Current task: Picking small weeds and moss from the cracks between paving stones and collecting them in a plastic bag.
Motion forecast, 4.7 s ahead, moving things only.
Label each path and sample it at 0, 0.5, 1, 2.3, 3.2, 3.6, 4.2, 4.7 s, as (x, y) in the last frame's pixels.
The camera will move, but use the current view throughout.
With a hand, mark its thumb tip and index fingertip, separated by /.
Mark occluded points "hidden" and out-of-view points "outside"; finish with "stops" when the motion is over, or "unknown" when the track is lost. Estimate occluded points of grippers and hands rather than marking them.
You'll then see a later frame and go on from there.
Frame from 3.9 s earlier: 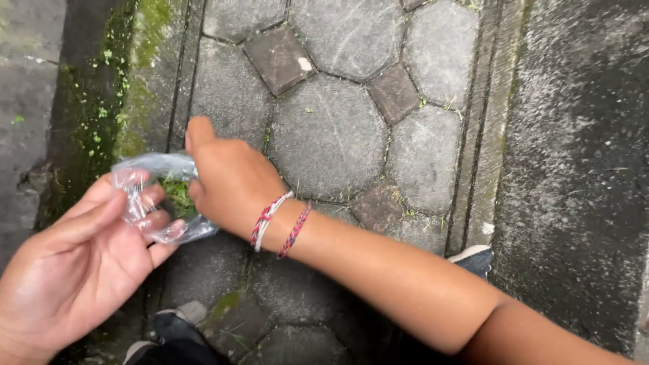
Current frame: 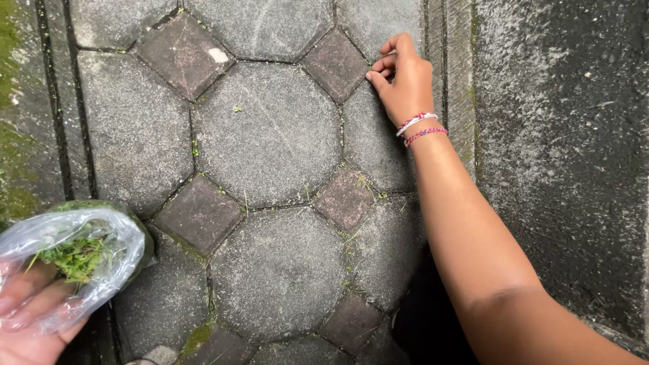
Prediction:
clear plastic bag of weeds: hidden hidden (82, 256) (60, 280) (58, 283) (38, 293) (82, 280) (76, 295)
right hand: (373, 75)/(384, 57) (376, 67)/(381, 53) (384, 59)/(386, 56) (74, 249)/(62, 239) (171, 151)/(168, 132) (78, 259)/(44, 272) (108, 250)/(99, 220) (163, 161)/(154, 158)

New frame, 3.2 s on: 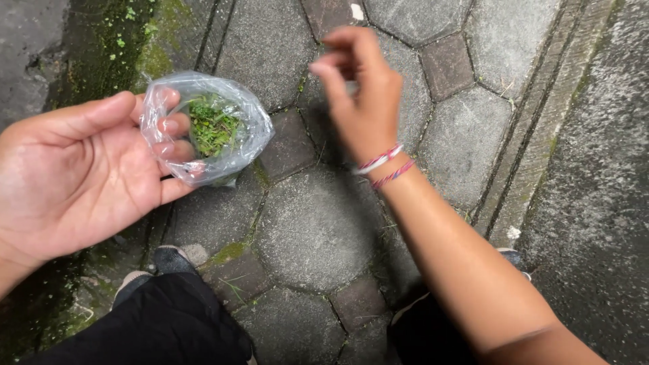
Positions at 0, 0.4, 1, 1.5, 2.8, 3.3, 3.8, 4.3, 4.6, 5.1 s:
clear plastic bag of weeds: (208, 129) (194, 128) (212, 139) (217, 145) (212, 137) (175, 148) (172, 43) outside hidden hidden
left hand: (133, 96)/(162, 108) (132, 90)/(173, 110) (164, 131)/(195, 113) (172, 136)/(176, 127) (168, 127)/(169, 113) (154, 145)/(171, 100) (88, 10)/outside unknown
right hand: (314, 67)/(327, 47) (227, 117)/(210, 112) (228, 129)/(234, 98) (290, 77)/(283, 70) (247, 52)/(254, 67) (181, 116)/(209, 117) outside outside unknown

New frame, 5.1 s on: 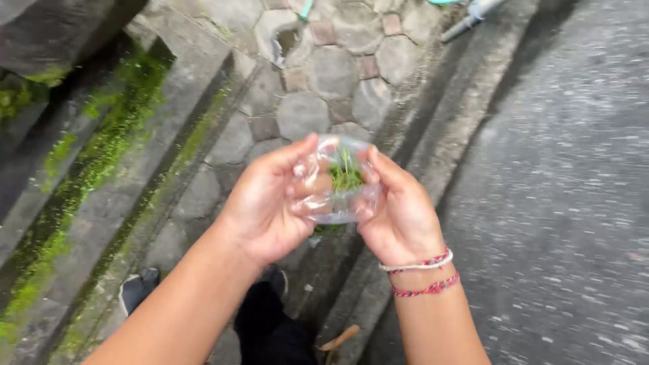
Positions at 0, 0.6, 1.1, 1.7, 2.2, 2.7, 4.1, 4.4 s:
clear plastic bag of weeds: (338, 180) outside outside outside outside outside outside outside
left hand: (313, 145)/(308, 165) outside outside outside outside outside outside outside
right hand: (368, 157)/(361, 162) outside outside outside outside outside outside outside

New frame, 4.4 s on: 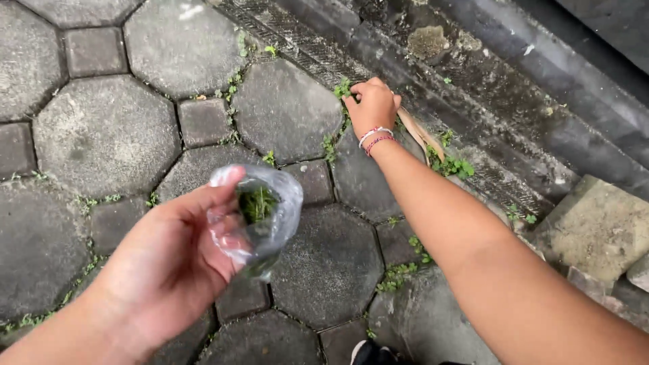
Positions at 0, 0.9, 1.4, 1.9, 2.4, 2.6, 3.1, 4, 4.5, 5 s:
clear plastic bag of weeds: (258, 215) (233, 213) (215, 208) (224, 211) (200, 221) (205, 238) (185, 257) (191, 244) (189, 246) (181, 248)
small dark green weed tuft: hidden (377, 94) (230, 187) hidden hidden hidden hidden hidden hidden hidden
left hand: (236, 178)/(238, 178) (217, 187)/(213, 185) (193, 166)/(196, 172) (198, 181)/(218, 168) (161, 197)/(181, 189) (165, 219)/(185, 209) (142, 242)/(165, 229) (143, 232)/(174, 218) (143, 232)/(170, 220) (136, 234)/(161, 222)
right hand: (347, 98)/(349, 94) (368, 98)/(370, 99) (245, 197)/(243, 186) (251, 200)/(247, 196) (279, 67)/(271, 59) (262, 50)/(257, 46) (251, 52)/(249, 53) (241, 78)/(232, 77) (235, 84)/(235, 85) (254, 60)/(246, 64)

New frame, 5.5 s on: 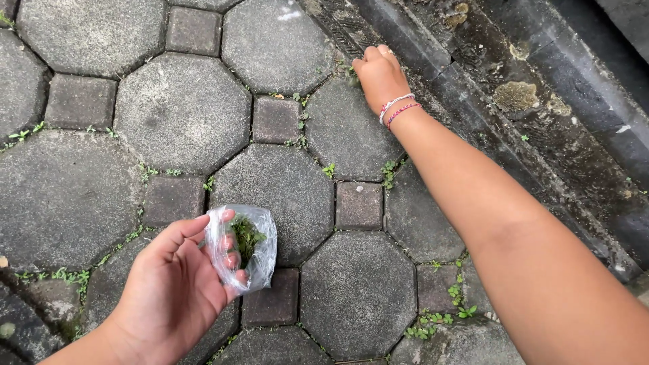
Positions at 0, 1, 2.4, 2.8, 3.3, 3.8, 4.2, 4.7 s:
clear plastic bag of weeds: (242, 246) (240, 226) (209, 223) (210, 224) (210, 230) (213, 230) stops
small bright green sprig: (353, 72) (314, 95) hidden hidden hidden hidden hidden hidden
thin leafy weed sprig: hidden hidden (303, 118) (303, 118) (303, 118) (303, 118) (303, 118) (288, 113)
left hand: (205, 221)/(228, 214) (202, 195)/(227, 193) (162, 193)/(193, 189) (169, 197)/(194, 193) (168, 201)/(197, 197) (175, 201)/(199, 197) (173, 201)/(198, 198) (179, 204)/(205, 200)
right hand: (375, 77)/(366, 71) (316, 96)/(313, 102) (331, 78)/(332, 82) (301, 96)/(298, 97) (306, 94)/(303, 99) (304, 104)/(303, 100) (304, 101)/(306, 104) (303, 114)/(304, 116)

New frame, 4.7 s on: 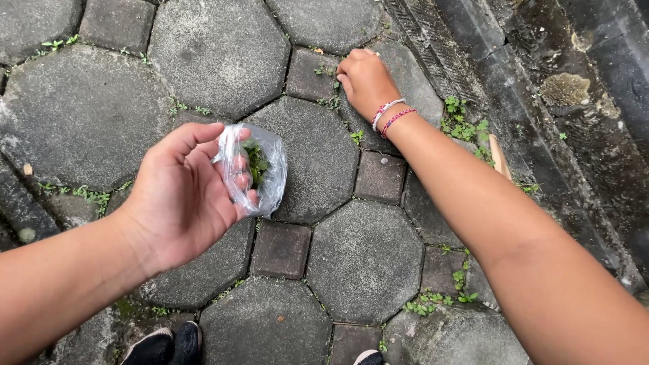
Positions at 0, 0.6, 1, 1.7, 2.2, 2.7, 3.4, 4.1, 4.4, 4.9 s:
clear plastic bag of weeds: (253, 168) (254, 172) (256, 173) (273, 170) (267, 192) (267, 198) (264, 196) (263, 195) (252, 194) (249, 196)
thin leafy weed sprig: (324, 71) (325, 74) (322, 76) (272, 155) hidden hidden hidden hidden hidden hidden
left hand: (223, 131)/(248, 134) (227, 133)/(250, 135) (228, 133)/(250, 136) (245, 130)/(266, 128) (233, 150)/(253, 156) (236, 159)/(257, 160) (231, 157)/(258, 157) (231, 156)/(256, 158) (218, 155)/(242, 157) (215, 157)/(240, 160)
right hand: (340, 75)/(341, 77) (335, 89)/(337, 83) (337, 84)/(338, 89) (276, 179)/(289, 183) (345, 116)/(336, 90) (341, 109)/(339, 110) (347, 101)/(345, 103) (355, 109)/(340, 110) (360, 104)/(342, 104) (288, 101)/(289, 101)

